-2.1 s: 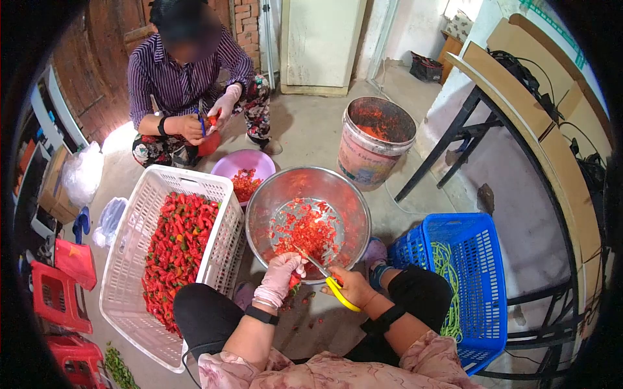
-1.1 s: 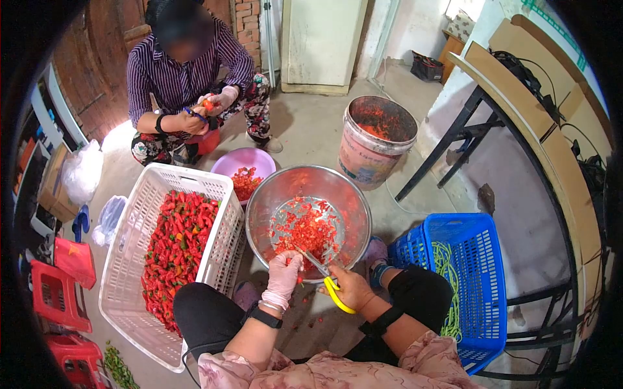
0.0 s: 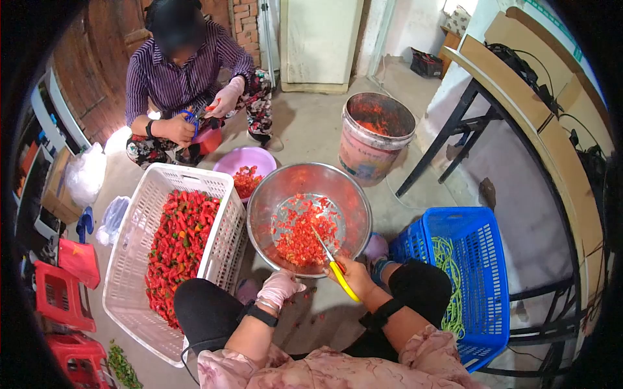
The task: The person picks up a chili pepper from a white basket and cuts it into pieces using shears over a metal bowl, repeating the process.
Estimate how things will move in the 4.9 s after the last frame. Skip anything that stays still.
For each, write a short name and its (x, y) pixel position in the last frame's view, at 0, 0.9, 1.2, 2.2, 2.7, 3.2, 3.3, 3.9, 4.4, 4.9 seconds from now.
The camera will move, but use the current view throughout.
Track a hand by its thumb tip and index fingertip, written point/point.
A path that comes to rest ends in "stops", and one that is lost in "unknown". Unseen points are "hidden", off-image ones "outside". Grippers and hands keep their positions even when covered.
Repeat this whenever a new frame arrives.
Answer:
yellow-handled shears: (334, 265) (324, 247) (321, 249) (321, 250) (343, 233) (339, 236) (341, 234) (323, 246) (329, 245) (337, 237)
handful of red chili peppers: hidden (310, 280) (311, 282) (315, 290) (307, 293) (305, 293) (300, 293) (298, 303) stops
left hand: (300, 283)/(295, 285) (317, 281)/(313, 252) (314, 281)/(309, 253) (311, 278)/(312, 252) (320, 285)/(313, 244) (312, 271)/(315, 248) (306, 270)/(312, 247) (306, 281)/(313, 252) (314, 286)/(318, 252) (314, 285)/(318, 251)
right hand: (326, 272)/(332, 265) (309, 259)/(315, 242) (305, 264)/(310, 246) (306, 271)/(309, 248) (325, 251)/(324, 229) (316, 255)/(326, 227) (318, 254)/(327, 227) (308, 267)/(312, 242) (312, 264)/(316, 240) (319, 257)/(322, 233)

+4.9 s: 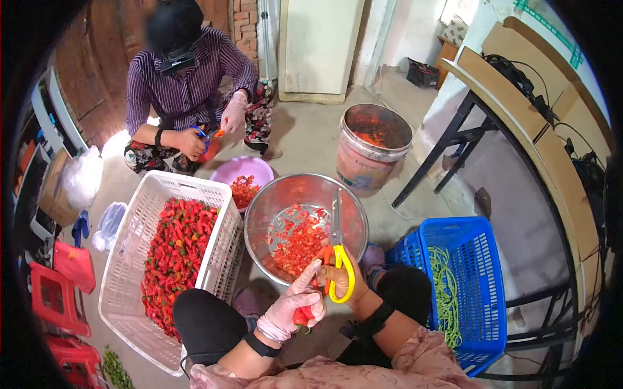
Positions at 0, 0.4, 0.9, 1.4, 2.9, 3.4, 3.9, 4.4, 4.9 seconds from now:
yellow-handled shears: (337, 249) (336, 254) (342, 249) (347, 245) (329, 270) (324, 284) (323, 282) (326, 282) (331, 278)
handful of red chili peppers: (303, 315) (311, 316) (302, 316) (307, 314) (292, 276) (295, 281) stops
left hand: (314, 296)/(318, 262) (326, 304)/(319, 264) (312, 297)/(316, 261) (315, 295)/(324, 267) (292, 264)/(295, 260) (302, 272)/(301, 268) (298, 270)/(298, 268) (300, 270)/(300, 271) (296, 268)/(297, 269)
right hand: (319, 269)/(322, 245) (317, 273)/(322, 247) (323, 269)/(329, 241) (325, 263)/(334, 238) (323, 280)/(326, 264) (318, 296)/(325, 273) (315, 290)/(324, 275) (319, 291)/(329, 270) (325, 290)/(332, 275)

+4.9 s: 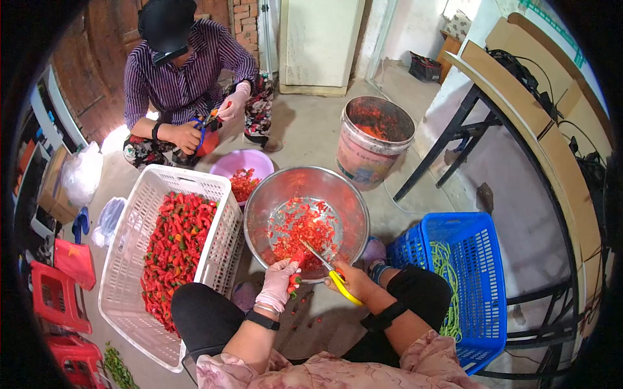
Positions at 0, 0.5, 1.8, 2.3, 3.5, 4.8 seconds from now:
right hand: (326, 286)/(333, 269) (320, 287)/(328, 268) (319, 287)/(330, 267) (317, 289)/(330, 268) (316, 291)/(319, 279) (323, 282)/(321, 278)

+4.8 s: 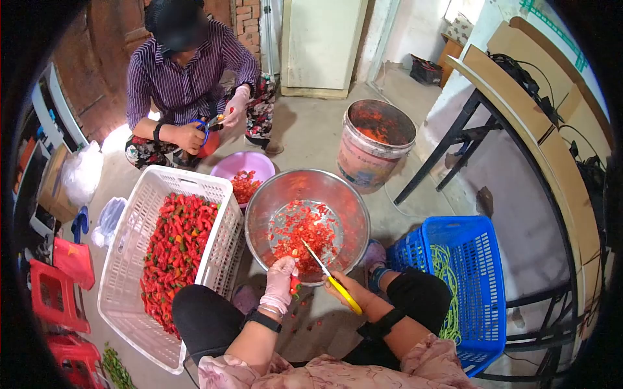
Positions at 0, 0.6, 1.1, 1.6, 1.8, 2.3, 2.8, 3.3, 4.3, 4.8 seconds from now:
yellow-handled shears: (331, 278) (325, 284) (329, 285) (331, 278) (329, 284) (330, 279) (327, 282) (339, 265) (326, 261) (328, 261)
handful of red chili peppers: (295, 280) (296, 280) (293, 282) (289, 280) (290, 281) (285, 279) (288, 282) (285, 302) (302, 277) (296, 270)
left hand: (292, 259)/(297, 262) (296, 259)/(300, 264) (297, 261)/(301, 267) (292, 257)/(294, 264) (293, 259)/(295, 266) (288, 256)/(287, 266) (292, 258)/(290, 270) (294, 282)/(289, 288) (299, 265)/(303, 263) (292, 263)/(294, 259)
right hand: (324, 285)/(322, 281) (318, 292)/(321, 285) (326, 287)/(317, 287) (326, 283)/(322, 285) (325, 287)/(318, 287) (323, 285)/(320, 286) (325, 286)/(321, 290) (333, 265)/(334, 274) (311, 277)/(317, 256) (318, 269)/(322, 257)

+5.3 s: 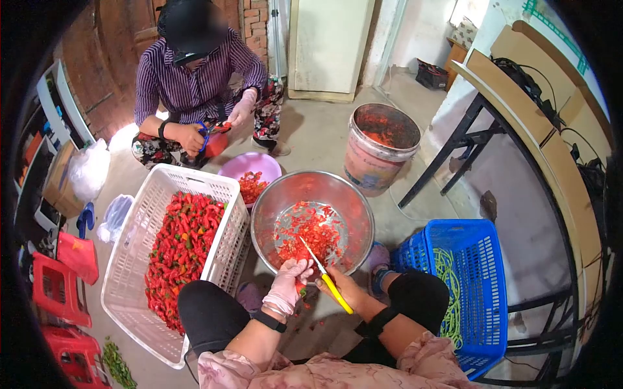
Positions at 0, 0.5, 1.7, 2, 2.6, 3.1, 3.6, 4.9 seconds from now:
right hand: (317, 285)/(320, 276) (319, 285)/(326, 278) (326, 288)/(334, 274) (321, 291)/(330, 277) (324, 289)/(330, 276) (325, 290)/(333, 275) (320, 291)/(330, 272) (323, 291)/(327, 282)

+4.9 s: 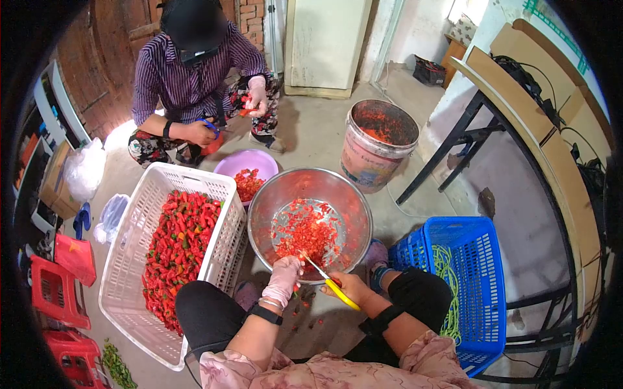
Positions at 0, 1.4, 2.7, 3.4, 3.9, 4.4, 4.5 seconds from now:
yellow-handled shears: (329, 281) (328, 279) (332, 275) (333, 271) (332, 267) (331, 276) (330, 276)
handful of red chili peppers: (299, 273) (300, 276) (290, 269) (302, 258) (301, 255) (304, 259) (306, 261)
left hand: (298, 260)/(302, 266) (300, 256)/(304, 263) (283, 258)/(286, 256) (297, 258)/(291, 244) (294, 254)/(297, 252) (303, 260)/(308, 256) (305, 264)/(310, 261)
right hand: (322, 291)/(326, 281) (322, 289)/(331, 269) (326, 285)/(328, 273) (325, 280)/(332, 271) (323, 276)/(327, 264) (324, 285)/(328, 269) (324, 286)/(328, 269)

